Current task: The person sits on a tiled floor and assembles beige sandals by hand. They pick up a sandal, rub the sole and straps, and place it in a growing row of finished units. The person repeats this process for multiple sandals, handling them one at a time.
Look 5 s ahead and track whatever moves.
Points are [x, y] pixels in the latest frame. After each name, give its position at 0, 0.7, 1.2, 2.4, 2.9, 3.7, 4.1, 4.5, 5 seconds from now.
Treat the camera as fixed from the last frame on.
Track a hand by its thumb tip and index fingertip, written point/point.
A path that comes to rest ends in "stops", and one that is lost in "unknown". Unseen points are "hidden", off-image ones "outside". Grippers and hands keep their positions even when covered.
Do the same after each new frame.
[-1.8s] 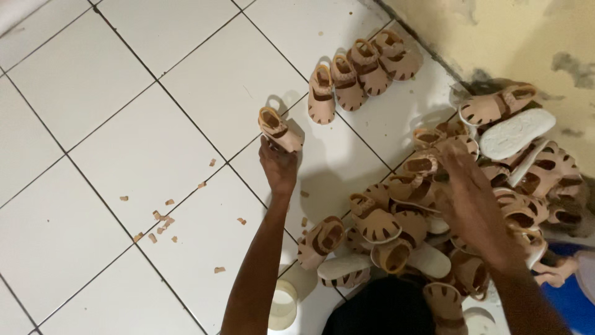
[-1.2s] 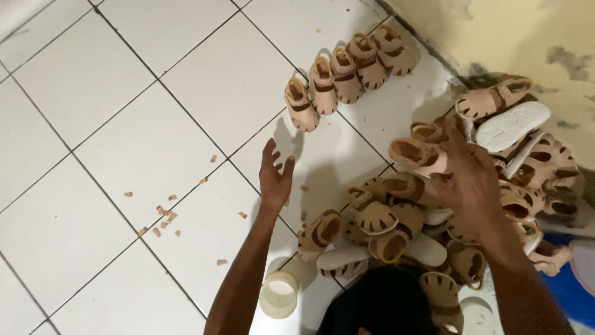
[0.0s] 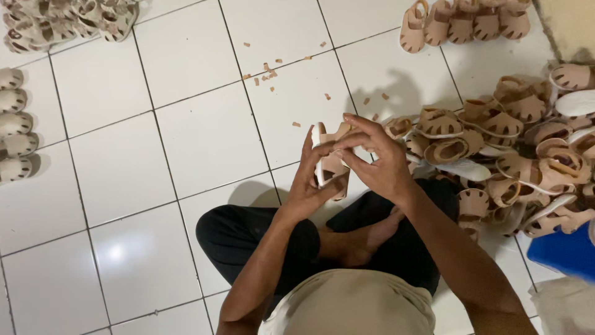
beige sandal with white sole: [331, 160] [297, 185] [324, 190] [332, 199] [339, 203] [300, 160] [291, 145] [302, 136] [305, 141]
left hand: [343, 179]/[338, 147] [306, 194]/[301, 171] [335, 207]/[335, 174] [344, 219]/[337, 167] [332, 191]/[324, 155] [293, 164]/[285, 140] [278, 138]/[283, 139] [292, 127]/[290, 131] [295, 134]/[289, 134]
right hand: [344, 156]/[352, 121] [332, 186]/[347, 181] [357, 179]/[340, 172] [366, 190]/[377, 153] [394, 157]/[404, 120] [335, 182]/[342, 161] [331, 186]/[345, 175] [346, 190]/[335, 169] [336, 175]/[330, 156]

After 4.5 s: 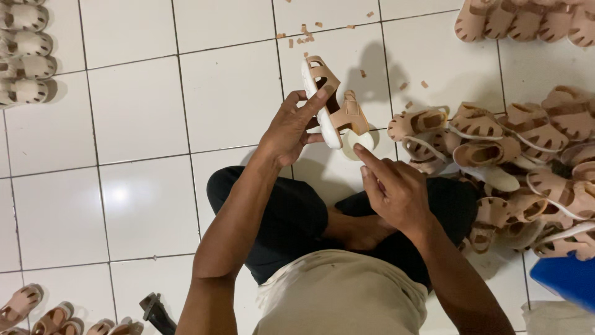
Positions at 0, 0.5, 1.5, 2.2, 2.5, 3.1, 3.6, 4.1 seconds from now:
beige sandal with white sole: [333, 104] [333, 108] [320, 104] [323, 107] [327, 108] [328, 111] [333, 161] [364, 162]
left hand: [325, 92]/[318, 98] [327, 100]/[317, 101] [311, 94]/[307, 97] [319, 100]/[310, 100] [325, 103]/[315, 100] [326, 106]/[316, 101] [307, 133]/[330, 133] [361, 133]/[368, 131]
right hand: [366, 169]/[361, 146] [359, 153]/[356, 132] [353, 159]/[362, 145] [359, 166]/[353, 146] [355, 150]/[352, 129] [355, 157]/[353, 136] [357, 159]/[371, 114] [391, 158]/[394, 120]

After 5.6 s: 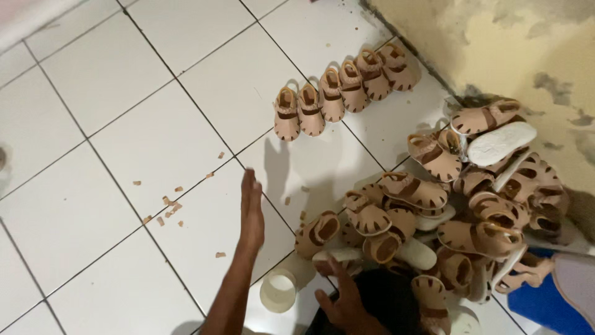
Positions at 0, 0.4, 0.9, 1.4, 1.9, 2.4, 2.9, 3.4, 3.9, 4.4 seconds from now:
beige sandal with white sole: [317, 234] [317, 234] [317, 234] [317, 234] [310, 240] [259, 307] [251, 329] [225, 330] outside outside
left hand: [257, 184]/[247, 171] outside/[294, 293] outside outside/[318, 315] [224, 328]/outside [215, 305]/[255, 277] [249, 330]/[227, 289] outside/[215, 315] outside/[212, 321] outside
right hand: [315, 292]/[327, 256] outside/[268, 321] outside outside [305, 223]/[317, 183] [272, 311]/[271, 263] [252, 324]/[223, 312] [274, 298]/[275, 265] [283, 307]/[287, 291] outside

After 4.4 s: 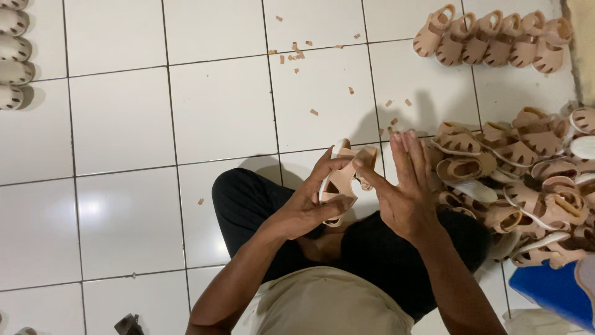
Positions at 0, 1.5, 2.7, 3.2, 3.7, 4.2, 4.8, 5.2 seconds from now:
beige sandal with white sole: [346, 181] [357, 174] [306, 139] [319, 124] [327, 133] [327, 137] [307, 130] [318, 134]
left hand: [344, 205]/[352, 160] [358, 178]/[344, 129] [290, 136]/[292, 126] [308, 111]/[303, 117] [320, 121]/[309, 124] [322, 126]/[308, 126] [288, 116]/[299, 125] [304, 123]/[307, 128]
right hand: [383, 174]/[357, 162] [376, 171]/[404, 131] [336, 179]/[349, 160] [357, 191]/[354, 172] [351, 179]/[347, 153] [352, 187]/[347, 162] [349, 177]/[354, 175] [351, 196]/[348, 173]

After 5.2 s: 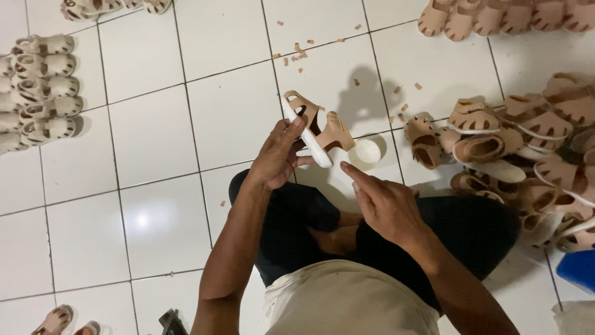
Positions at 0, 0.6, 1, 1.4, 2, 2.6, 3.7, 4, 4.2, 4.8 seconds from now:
beige sandal with white sole: [316, 128] [326, 138] [313, 134] [313, 133] [325, 138] [339, 156] [380, 66] [379, 44] [379, 44] [409, 12]
left hand: [299, 118]/[308, 124] [314, 129]/[314, 128] [293, 125]/[305, 128] [292, 123]/[305, 128] [309, 131]/[312, 128] [336, 168]/[324, 136] [301, 149]/[301, 146] [352, 179]/[351, 154] [358, 183]/[366, 139] [329, 163]/[323, 152]
right hand: [355, 186]/[350, 163] [357, 175]/[351, 153] [372, 171]/[378, 154] [362, 168]/[368, 167] [361, 177]/[351, 153] [358, 161]/[381, 118] [398, 69]/[393, 25] [324, 131]/[341, 96] [357, 73]/[394, 46] [392, 35]/outside

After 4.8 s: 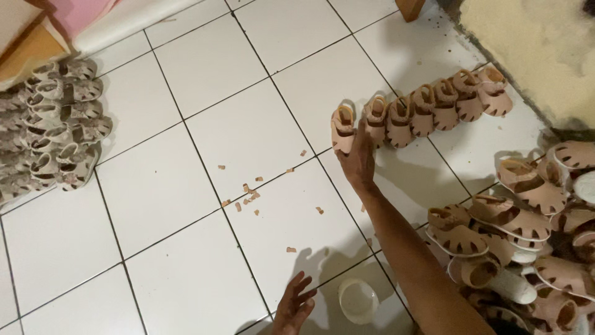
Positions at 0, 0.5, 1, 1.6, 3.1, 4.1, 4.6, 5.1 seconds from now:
beige sandal with white sole: [410, 259] [411, 254] [392, 294] outside outside outside outside outside
left hand: [311, 296]/[300, 274] [293, 276]/[308, 293] [364, 334]/[334, 279] outside outside outside outside outside
right hand: [333, 149]/[363, 113] [382, 260]/[391, 212] [397, 247]/[411, 203] outside/[381, 277] outside outside outside outside

